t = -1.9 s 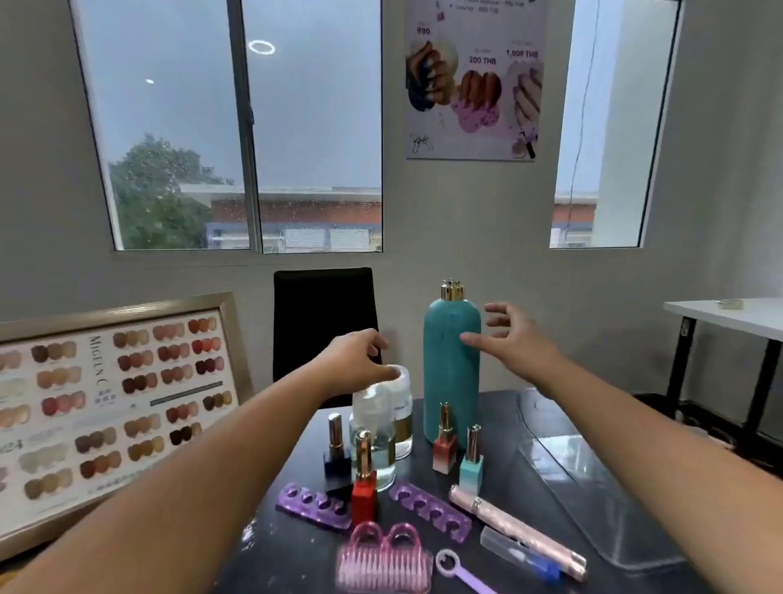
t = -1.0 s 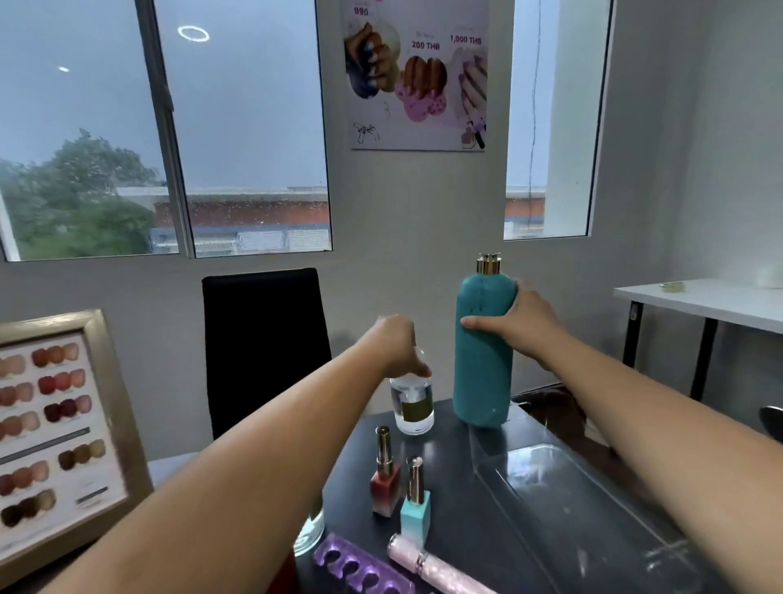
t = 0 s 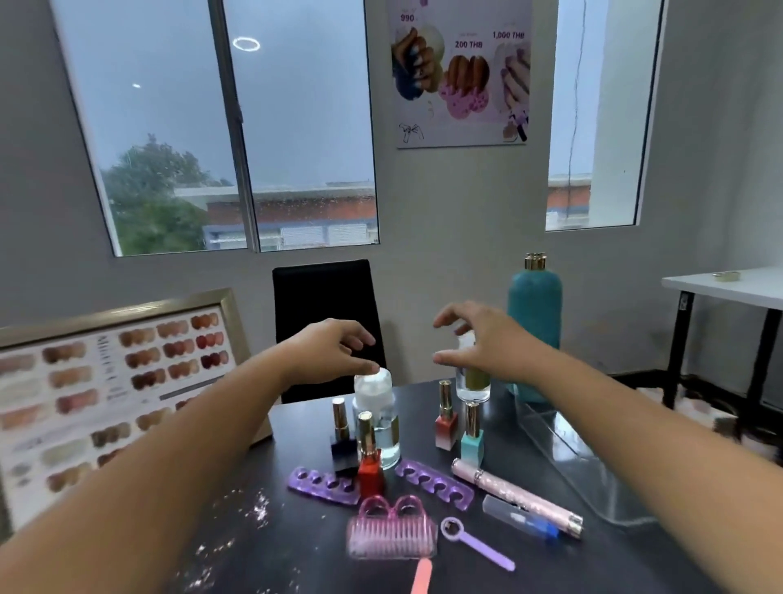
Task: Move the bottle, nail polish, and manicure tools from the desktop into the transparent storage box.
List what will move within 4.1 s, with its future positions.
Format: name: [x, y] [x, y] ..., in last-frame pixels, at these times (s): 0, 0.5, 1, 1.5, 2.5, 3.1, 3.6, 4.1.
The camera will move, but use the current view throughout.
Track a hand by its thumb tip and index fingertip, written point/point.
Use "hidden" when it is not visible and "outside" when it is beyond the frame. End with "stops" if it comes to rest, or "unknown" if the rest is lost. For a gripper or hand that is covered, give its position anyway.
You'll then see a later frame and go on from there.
clear pump bottle of pale blue liquid: [377, 419] [375, 419] [414, 370] [427, 368] stops
dusty rose nail polish bottle: [447, 421] [445, 423] [474, 381] [485, 394] hidden [484, 391] stops
turquoise nail polish bottle: [472, 440] [472, 440] [472, 440] [472, 440] [470, 441] [457, 388] stops
red nail polish bottle: [369, 467] [369, 467] [369, 467] [369, 467] [370, 466] [428, 398] stops
left hand: [382, 368]/[378, 344] [386, 398]/[384, 366] [428, 349]/[417, 325] [438, 351]/[424, 319] [375, 432]/[379, 420] [428, 368]/[428, 361] [431, 370]/[428, 351] [363, 383]/[360, 363]
right hand: [430, 355]/[430, 326] [442, 388]/[437, 383] [469, 351]/[466, 346] [478, 363]/[474, 355] [476, 413]/[462, 416] [456, 369]/[449, 363] [460, 365]/[449, 364] [432, 373]/[423, 367]

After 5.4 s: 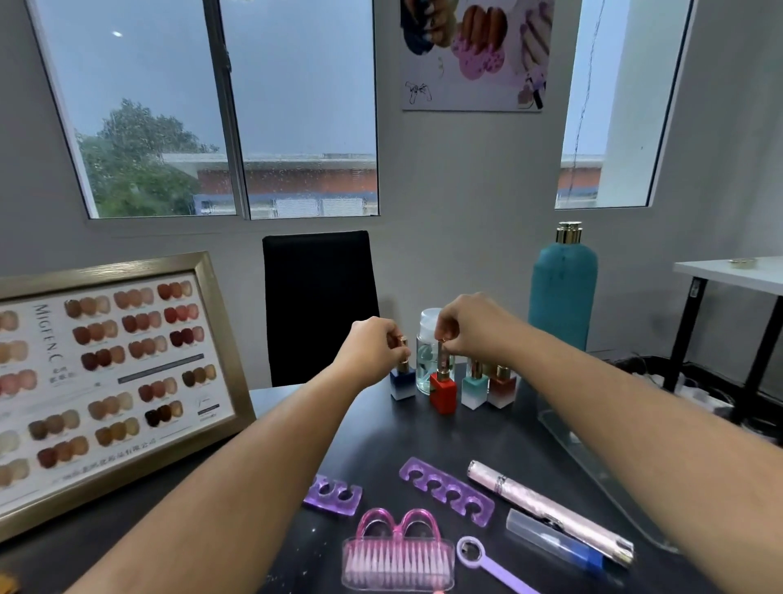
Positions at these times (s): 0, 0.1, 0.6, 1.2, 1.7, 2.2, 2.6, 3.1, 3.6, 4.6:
purple toe separator: [332, 495] [332, 495] [332, 495] [327, 500] [324, 474] [621, 403] [686, 497] stops
purple toe separator: [447, 491] [447, 491] [447, 491] [447, 491] [426, 469] [677, 399] [729, 488] stops
pink nail brush: [398, 556] [398, 556] [398, 556] [398, 556] [398, 556] [398, 556] [398, 556] [398, 556] [405, 550] [613, 408]
pale pink manicure pen: [549, 512] [549, 512] [549, 512] [549, 512] [549, 512] [549, 512] [549, 512] [549, 512] [550, 506] [711, 460]
left hand: [407, 347]/[401, 345] [406, 348]/[399, 344] [397, 361]/[392, 341] [336, 495]/[345, 455] [325, 470]/[320, 461] [587, 382]/[597, 377] [612, 427]/[630, 410] [485, 426]/[489, 406] [405, 582]/[400, 515] [596, 421]/[605, 383]
right hand: [444, 343]/[435, 338] [444, 344]/[435, 339] [455, 346]/[450, 333] [464, 476]/[470, 460] [426, 470]/[433, 459] [635, 392]/[652, 389] [658, 423]/[667, 408] [551, 420]/[551, 410] [510, 500]/[518, 478] [649, 427]/[673, 423]

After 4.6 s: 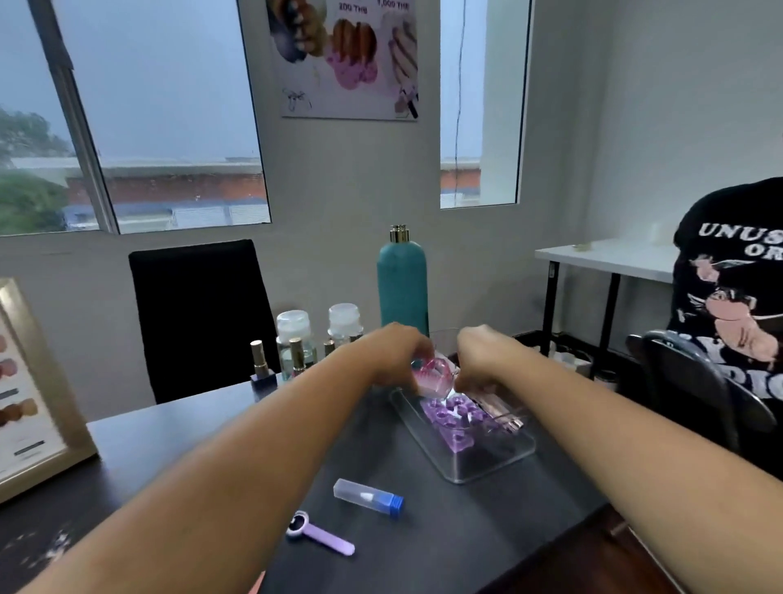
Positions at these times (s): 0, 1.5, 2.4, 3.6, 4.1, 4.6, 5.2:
pink nail brush: [433, 377] [406, 417] stops
clear tube with blue cap: [368, 497] [362, 488] [482, 400] hidden hidden hidden hidden
lilac ring-headed manicure tool: [321, 535] [323, 533] [431, 392] hidden hidden [415, 434] [415, 434]
small coral nail file: [257, 583] [257, 583] [257, 583] outside [239, 584] [238, 568] [403, 395]
left hand: [422, 390]/[432, 358] [298, 535]/[304, 517] [427, 383]/[419, 382] [264, 589]/[278, 521] outside/[276, 554] [237, 586]/[249, 557] [411, 399]/[394, 398]
right hand: [462, 388]/[473, 381] [361, 495]/[372, 481] [464, 395]/[470, 392] [446, 443]/[429, 426] [446, 443]/[429, 428] [422, 446]/[423, 426] [461, 445]/[466, 445]

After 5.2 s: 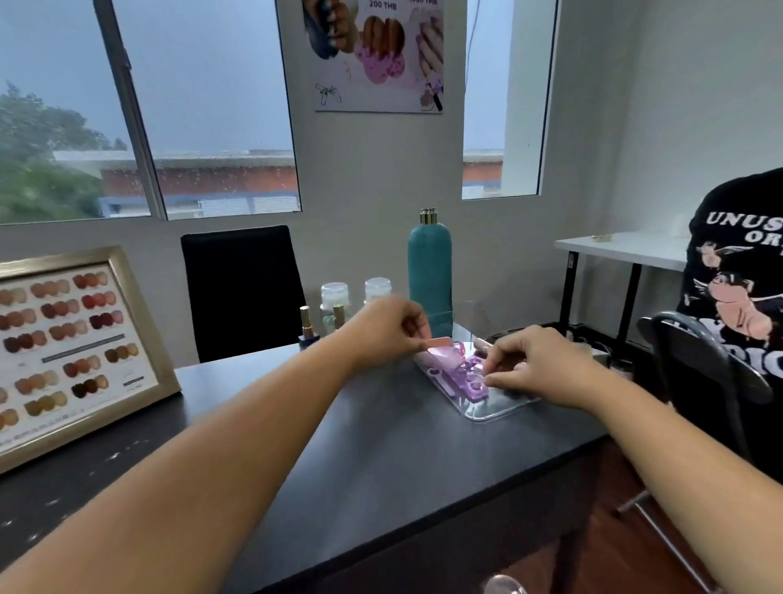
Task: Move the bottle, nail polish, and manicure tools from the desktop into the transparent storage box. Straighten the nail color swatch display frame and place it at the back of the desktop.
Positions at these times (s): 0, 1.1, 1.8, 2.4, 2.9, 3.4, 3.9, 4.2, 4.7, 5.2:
gold-framed nail color swatch display: [64, 347] [64, 347] [75, 361] [82, 335] [95, 344] [70, 349] [63, 347] [62, 347] [57, 348] [43, 349]
left hand: [441, 346]/[427, 345] [134, 358]/[133, 330] outside outside outside outside outside outside outside outside
right hand: [480, 384]/[485, 383] [248, 336]/[243, 322] [137, 374]/[164, 333] [157, 364]/[159, 339] [157, 377]/[163, 351] [138, 389]/[138, 379] [143, 399]/[144, 386] [143, 399]/[149, 383] [148, 396]/[149, 386] [146, 387]/[170, 364]

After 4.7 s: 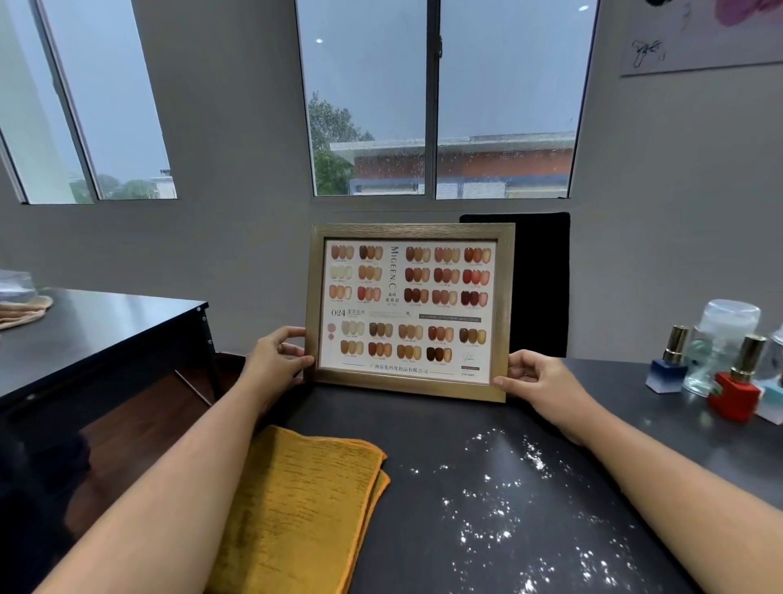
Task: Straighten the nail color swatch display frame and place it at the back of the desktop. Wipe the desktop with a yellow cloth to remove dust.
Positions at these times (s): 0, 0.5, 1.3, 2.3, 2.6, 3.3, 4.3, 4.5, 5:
yellow cloth: [303, 511] [303, 511] [267, 557] outside outside [655, 575] outside outside outside
left hand: [310, 358]/[310, 332] [308, 363]/[301, 333] [279, 456]/[263, 439] [548, 475]/[522, 459] [411, 466]/[402, 441] [370, 475]/[379, 442] [364, 467]/[379, 439] [364, 476]/[378, 443] [359, 467]/[377, 440]
right hand: [493, 382]/[493, 371] [495, 373]/[507, 353] [331, 468]/[362, 434] [664, 486]/[679, 484] [557, 559]/[549, 480] [525, 482]/[514, 435] [479, 579]/[443, 509] [570, 522]/[544, 460] [425, 541]/[410, 472]

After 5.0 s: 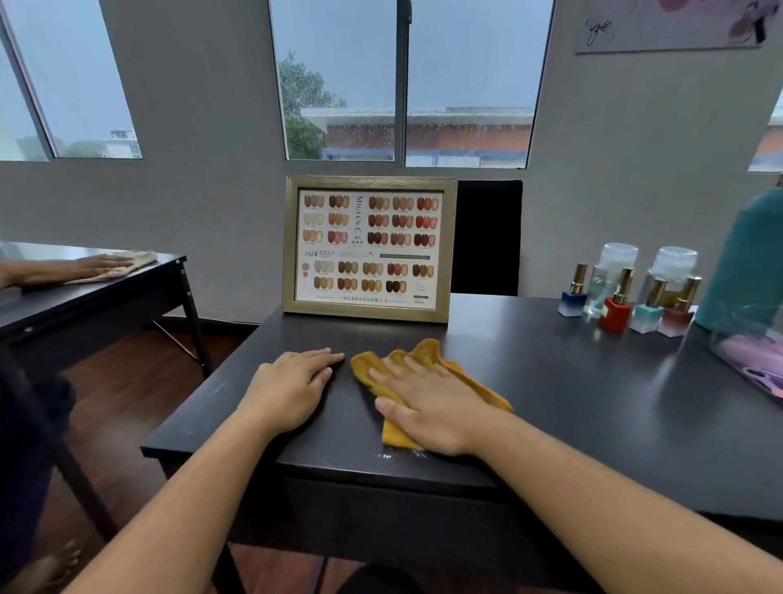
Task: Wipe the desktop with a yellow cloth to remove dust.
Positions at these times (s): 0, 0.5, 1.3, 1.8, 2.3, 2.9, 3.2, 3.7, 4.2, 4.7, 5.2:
yellow cloth: [422, 392] [494, 364] [513, 370] [588, 406] [441, 395] [361, 381] [419, 406] [369, 393] [528, 354] [558, 351] [442, 426]
left hand: [330, 361]/[345, 345] [327, 363]/[344, 347] [325, 363]/[342, 347] [327, 363]/[343, 347] [323, 361]/[339, 349] [274, 362]/[287, 350] [273, 366]/[285, 349] [275, 355]/[286, 350] [352, 363]/[353, 343] [349, 356]/[351, 342] [349, 363]/[352, 344]
right hand: [377, 397]/[369, 360] [444, 355]/[456, 332] [466, 367]/[463, 340] [550, 405]/[529, 369] [409, 405]/[393, 374] [323, 388]/[316, 361] [411, 420]/[387, 384] [340, 412]/[321, 381] [487, 352]/[485, 332] [530, 353]/[527, 332] [399, 435]/[392, 388]

